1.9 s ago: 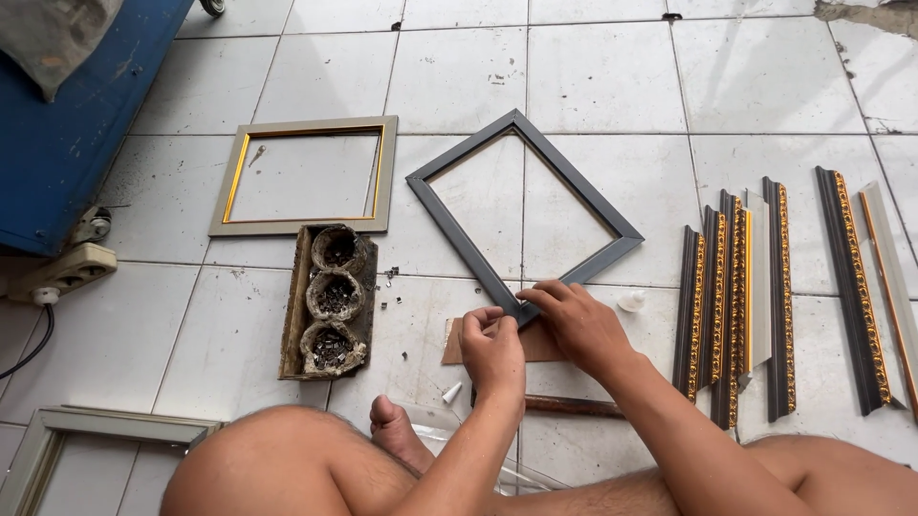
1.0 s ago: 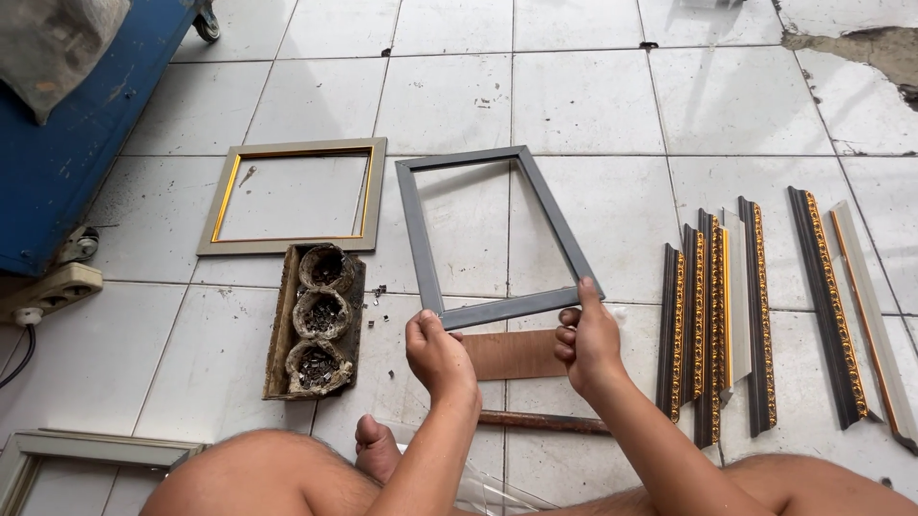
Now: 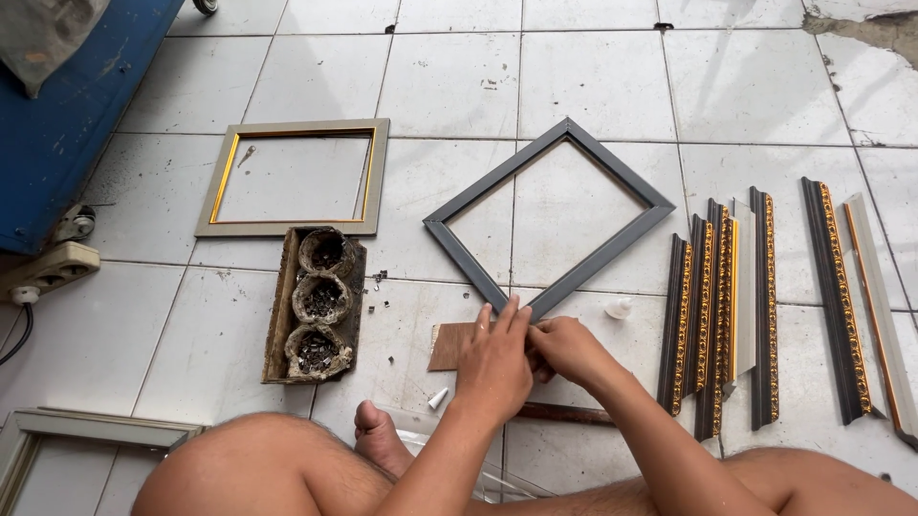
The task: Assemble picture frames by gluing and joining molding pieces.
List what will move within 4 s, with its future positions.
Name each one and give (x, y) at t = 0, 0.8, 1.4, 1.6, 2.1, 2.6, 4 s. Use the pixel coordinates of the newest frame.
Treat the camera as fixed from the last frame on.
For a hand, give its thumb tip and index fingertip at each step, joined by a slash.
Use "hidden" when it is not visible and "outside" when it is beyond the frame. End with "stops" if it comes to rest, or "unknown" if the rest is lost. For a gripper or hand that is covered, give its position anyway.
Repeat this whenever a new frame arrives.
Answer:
thin plywood piece: (485, 348) (487, 350) (478, 372) stops
left hand: (514, 358)/(526, 310) (502, 402)/(512, 339) (482, 378)/(474, 375) (490, 337)/(488, 332) (469, 291)/(480, 288) (480, 316)/(482, 310) (508, 409)/(505, 381)
right hand: (518, 328)/(523, 350) (523, 374)/(546, 341) (499, 400)/(502, 384) (448, 379)/(460, 374) (368, 308)/(375, 304) (511, 355)/(519, 339) (517, 323)/(515, 316)

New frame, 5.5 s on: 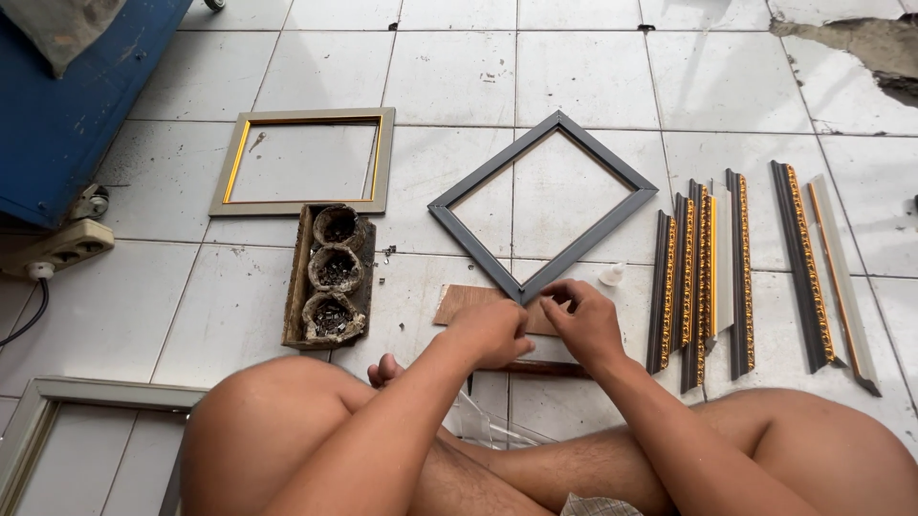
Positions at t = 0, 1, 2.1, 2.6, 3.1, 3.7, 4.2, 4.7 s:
small hammer with wooden handle: (538, 367) (575, 321) (554, 313) (566, 294) (554, 316) (557, 302) (559, 317) (455, 347)
left hand: (525, 343)/(515, 342) (516, 359)/(509, 340) (534, 382)/(502, 359) (533, 393)/(507, 364) (531, 391)/(507, 361) (531, 396)/(508, 366) (550, 379)/(547, 346) (538, 313)/(532, 317)
right hand: (543, 300)/(544, 291) (582, 328)/(586, 323) (553, 319)/(539, 284) (565, 306)/(563, 264) (552, 325)/(542, 296) (555, 314)/(547, 275) (556, 327)/(557, 308) (448, 328)/(444, 312)

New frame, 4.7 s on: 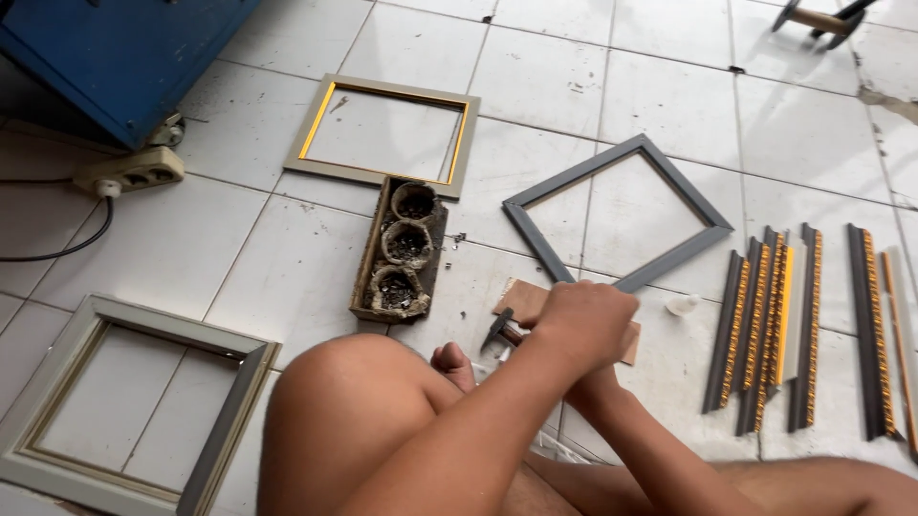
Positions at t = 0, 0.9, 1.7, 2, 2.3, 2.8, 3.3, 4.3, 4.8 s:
small hammer with wooden handle: (524, 341) (555, 365) stops
left hand: (628, 323)/(617, 326) (613, 298)/(606, 292) (587, 373)/(573, 349) (592, 373)/(567, 342) (597, 374)/(571, 334) (595, 388)/(564, 344) (597, 386)/(565, 345) stops
right hand: (516, 321)/(515, 305) (597, 344)/(607, 348) (609, 302)/(603, 293) (600, 303)/(596, 294) (598, 302)/(595, 293) (596, 305)/(594, 290) (605, 290)/(604, 281) (597, 307)/(594, 291) (597, 302)/(594, 296)

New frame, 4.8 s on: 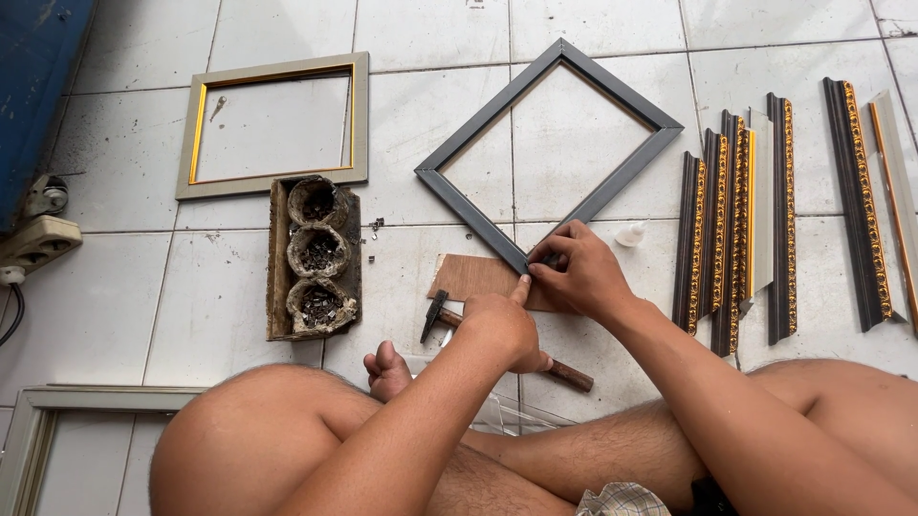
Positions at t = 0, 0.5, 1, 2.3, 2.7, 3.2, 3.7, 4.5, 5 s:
small hammer with wooden handle: (503, 345) (503, 345) (503, 345) (590, 280) (573, 290) (564, 291) (568, 270) (570, 269) (563, 295)
left hand: (546, 363)/(514, 328) (545, 363)/(515, 328) (542, 365)/(515, 333) (542, 361)/(543, 341) (533, 360)/(529, 338) (542, 371)/(525, 350) (542, 373)/(523, 351) stops
right hand: (534, 266)/(531, 259) (534, 265)/(530, 258) (551, 256)/(547, 244) (585, 309)/(583, 294) (573, 311)/(568, 285) (574, 309)/(545, 267) (575, 299)/(563, 244) (574, 298)/(566, 246) (564, 314)/(544, 274)

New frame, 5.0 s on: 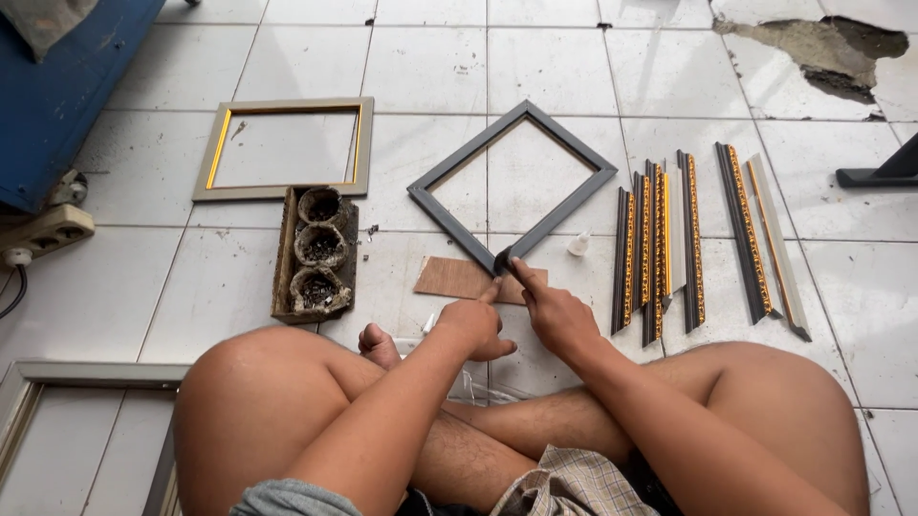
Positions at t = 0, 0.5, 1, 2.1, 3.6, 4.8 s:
dark gray picture frame with gold-trimmed front: (512, 185) (512, 185) (512, 185) (516, 184) (545, 161) (411, 59)
small hammer with wooden handle: (528, 284) (531, 268) (527, 282) (525, 332) stops
left hand: (510, 346)/(492, 337) (512, 346)/(494, 337) (510, 345)/(492, 336) (497, 284)/(500, 251) (439, 174)/(472, 184) (429, 128)/(441, 146)
right hand: (528, 291)/(513, 260) (530, 279)/(520, 241) (525, 291)/(515, 262) (503, 280)/(503, 285) (691, 156)/(647, 164) (534, 203)/(502, 228)

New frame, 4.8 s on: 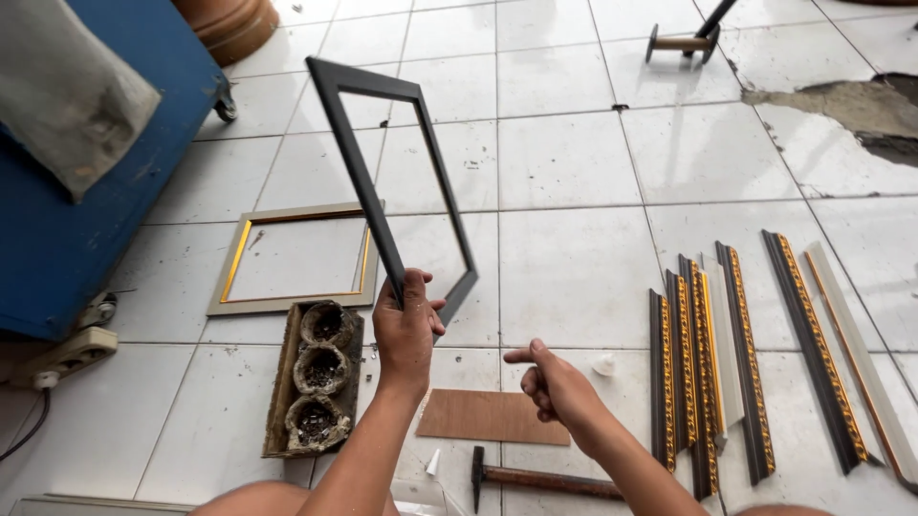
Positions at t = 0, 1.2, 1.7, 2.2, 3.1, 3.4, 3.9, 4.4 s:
dark gray picture frame with gold-trimmed front: (402, 193) (298, 239) (309, 254) (320, 259) (303, 268) stops
thin plywood piece: (493, 416) hidden hidden hidden (480, 447) (500, 455) (505, 461) (508, 452)
small hammer with wooden handle: (545, 482) hidden hidden hidden (529, 504) (546, 515) outside outside
black molding strip with ornate gold trim: (746, 360) (746, 360) (746, 360) (746, 360) (746, 360) (746, 360) (746, 360) (761, 348)
left hand: (413, 273)/(430, 284) (257, 294)/(262, 282) (271, 313)/(289, 296) (272, 318)/(296, 297) (512, 515)/(510, 459) outside/(507, 470) outside/(528, 464) (517, 496)/(534, 453)

